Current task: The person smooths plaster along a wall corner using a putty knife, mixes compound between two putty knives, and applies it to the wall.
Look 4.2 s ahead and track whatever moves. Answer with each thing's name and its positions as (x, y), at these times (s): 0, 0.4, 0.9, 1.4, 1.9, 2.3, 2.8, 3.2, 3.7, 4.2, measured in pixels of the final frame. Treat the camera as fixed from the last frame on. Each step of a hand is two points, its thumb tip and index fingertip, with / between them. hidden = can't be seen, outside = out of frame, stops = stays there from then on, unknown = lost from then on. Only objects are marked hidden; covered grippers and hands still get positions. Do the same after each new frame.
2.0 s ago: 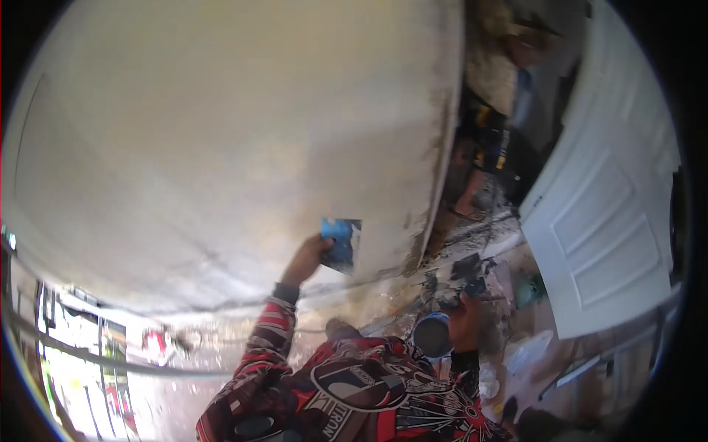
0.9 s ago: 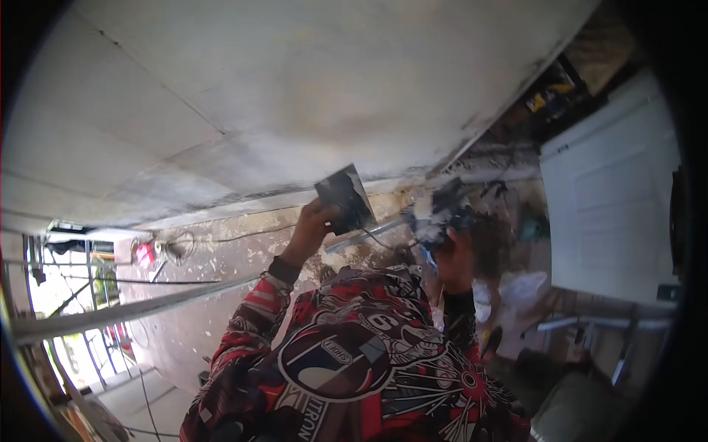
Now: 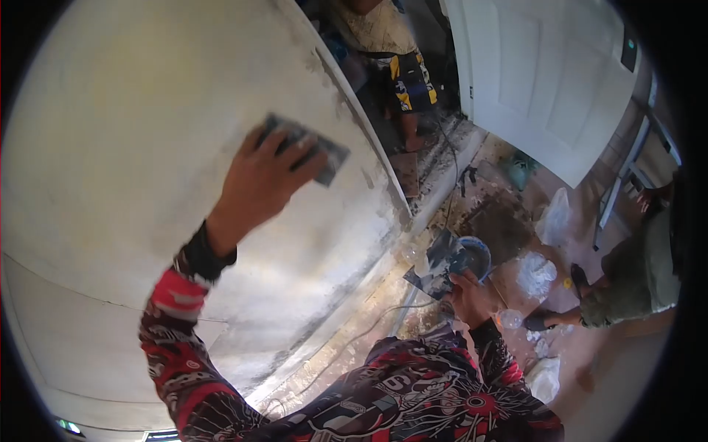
small rectangular blue steel putty blade: (303, 148) (310, 35) (304, 40) (290, 52) (283, 10) (263, 14) outside (267, 26) (297, 34) (335, 152)
wide plaster-smeared steel putty blade: (438, 265) (473, 240) (468, 240) (464, 233) (459, 226) (450, 230) (463, 226) (455, 229) (455, 227) (454, 219)
left hand: (290, 171)/(319, 154) (304, 57)/(326, 41) (296, 56)/(316, 45) (277, 72)/(299, 57) (265, 23)/(298, 13) (244, 29)/(273, 16) (269, 5)/outside (250, 40)/(279, 27) (290, 50)/(311, 37) (321, 176)/(331, 155)
right hand: (454, 276)/(452, 267) (485, 253)/(485, 246) (478, 250)/(478, 242) (472, 250)/(472, 242) (468, 243)/(469, 235) (461, 245)/(461, 238) (476, 236)/(474, 230) (468, 240)/(466, 235) (470, 236)/(468, 229) (468, 234)/(466, 225)

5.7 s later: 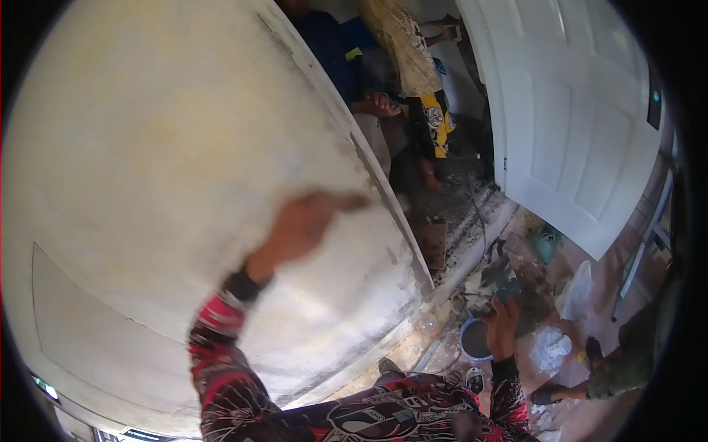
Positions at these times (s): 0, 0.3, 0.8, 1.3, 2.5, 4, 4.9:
small rectangular blue steel putty blade: (345, 202) (274, 23) (254, 40) (297, 24) outside (276, 36) (292, 46)
wide plaster-smeared steel putty blade: (491, 287) (485, 289) (481, 290) (479, 294) (471, 293) (467, 298) (468, 299)
left hand: (332, 209)/(359, 203) (254, 35)/(292, 25) (237, 50)/(267, 42) (282, 31)/(307, 29) outside (257, 46)/(292, 37) (273, 55)/(306, 49)
right hand: (495, 301)/(496, 294) (492, 301)/(492, 294) (487, 298)/(486, 293) (485, 304)/(485, 300) (480, 305)/(478, 301) (475, 308)/(474, 303) (476, 309)/(475, 305)

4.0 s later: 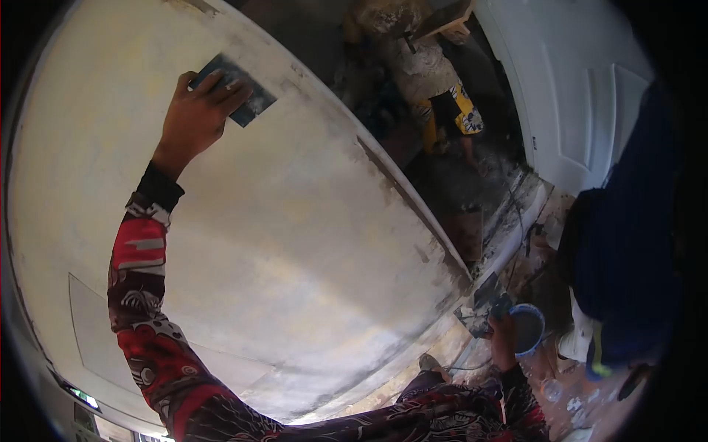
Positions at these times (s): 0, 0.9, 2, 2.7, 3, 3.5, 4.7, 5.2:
small rectangular blue steel putty blade: (232, 91) (251, 95) (194, 26) (281, 121) (262, 66) (255, 101) (285, 88) (263, 95)
left hand: (219, 105)/(248, 86) (237, 110)/(265, 94) (183, 46)/(194, 26) (272, 127)/(283, 112) (250, 81)/(275, 64) (239, 111)/(266, 93) (270, 102)/(297, 86) (250, 105)/(269, 88)

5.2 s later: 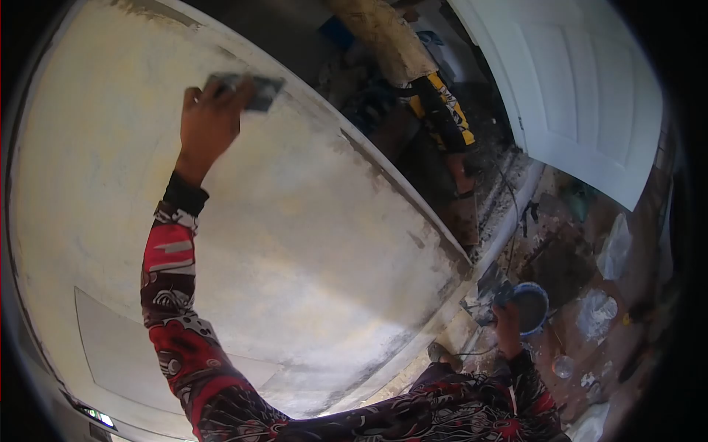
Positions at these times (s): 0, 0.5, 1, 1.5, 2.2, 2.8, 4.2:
small rectangular blue steel putty blade: (243, 92) (283, 100) (398, 264) (440, 303) (401, 271) (335, 144) (324, 137)
wide plaster-smeared steel putty blade: (487, 295) (483, 295) (485, 294) (489, 292) (507, 291) (502, 294) (510, 290)
left hand: (231, 103)/(249, 84) (286, 110)/(292, 91) (395, 280)/(398, 268) (421, 313)/(439, 298) (385, 283)/(407, 271) (326, 159)/(349, 145) (319, 150)/(337, 137)
right hand: (496, 306)/(494, 306) (490, 305)/(492, 304) (493, 309)/(492, 302) (498, 304)/(494, 298) (515, 301)/(513, 295) (512, 302)/(509, 298) (516, 303)/(515, 297)

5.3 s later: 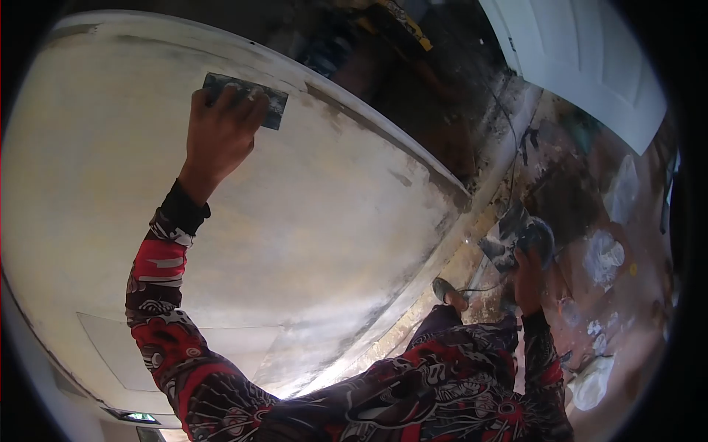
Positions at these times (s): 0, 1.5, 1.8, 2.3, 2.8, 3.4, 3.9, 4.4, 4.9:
small rectangular blue steel putty blade: (243, 102) (297, 97) (297, 103) (259, 77) (244, 93) (166, 48) (208, 82) (164, 44) (172, 62)
left hand: (246, 115)/(260, 98) (301, 112)/(312, 95) (301, 121)/(310, 102) (258, 94)/(274, 73) (236, 109)/(258, 87) (159, 60)/(175, 35) (204, 90)/(219, 75) (148, 63)/(174, 31) (152, 80)/(173, 47)

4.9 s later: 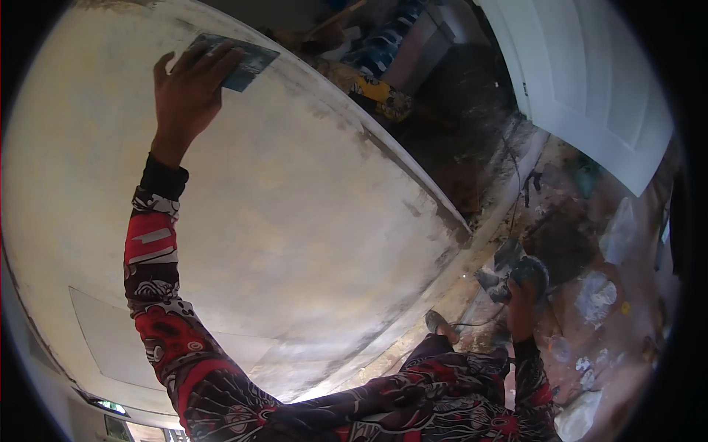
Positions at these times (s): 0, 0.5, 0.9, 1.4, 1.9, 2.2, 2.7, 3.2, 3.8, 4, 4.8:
small rectangular blue steel putty blade: (232, 62) (459, 218) (478, 215) (487, 279) (482, 293) (470, 290) hidden hidden hidden hidden (424, 287)
wide plaster-smeared steel putty blade: (506, 270) (519, 267) (526, 270) (506, 315) (478, 395) (453, 393) (437, 377) (302, 382) (362, 336) (384, 359) (393, 364)
left hand: (208, 74)/(237, 48) (450, 234)/(455, 230) (464, 232)/(470, 230) (469, 283)/(486, 280) (474, 294)/(471, 287) (467, 294)/(468, 288) (459, 287)/(455, 282) (461, 295)/(461, 293) (452, 289)/(454, 286) (447, 289)/(450, 286) (435, 279)/(436, 282)
right hand: (510, 285)/(510, 279) (526, 283)/(522, 274) (531, 293)/(532, 280) (503, 338)/(511, 328) (461, 411)/(472, 404) (435, 410)/(450, 402) (429, 398)/(442, 389) (315, 409)/(323, 400) (367, 356)/(372, 347) (384, 375)/(390, 367) (392, 380)/(393, 377)

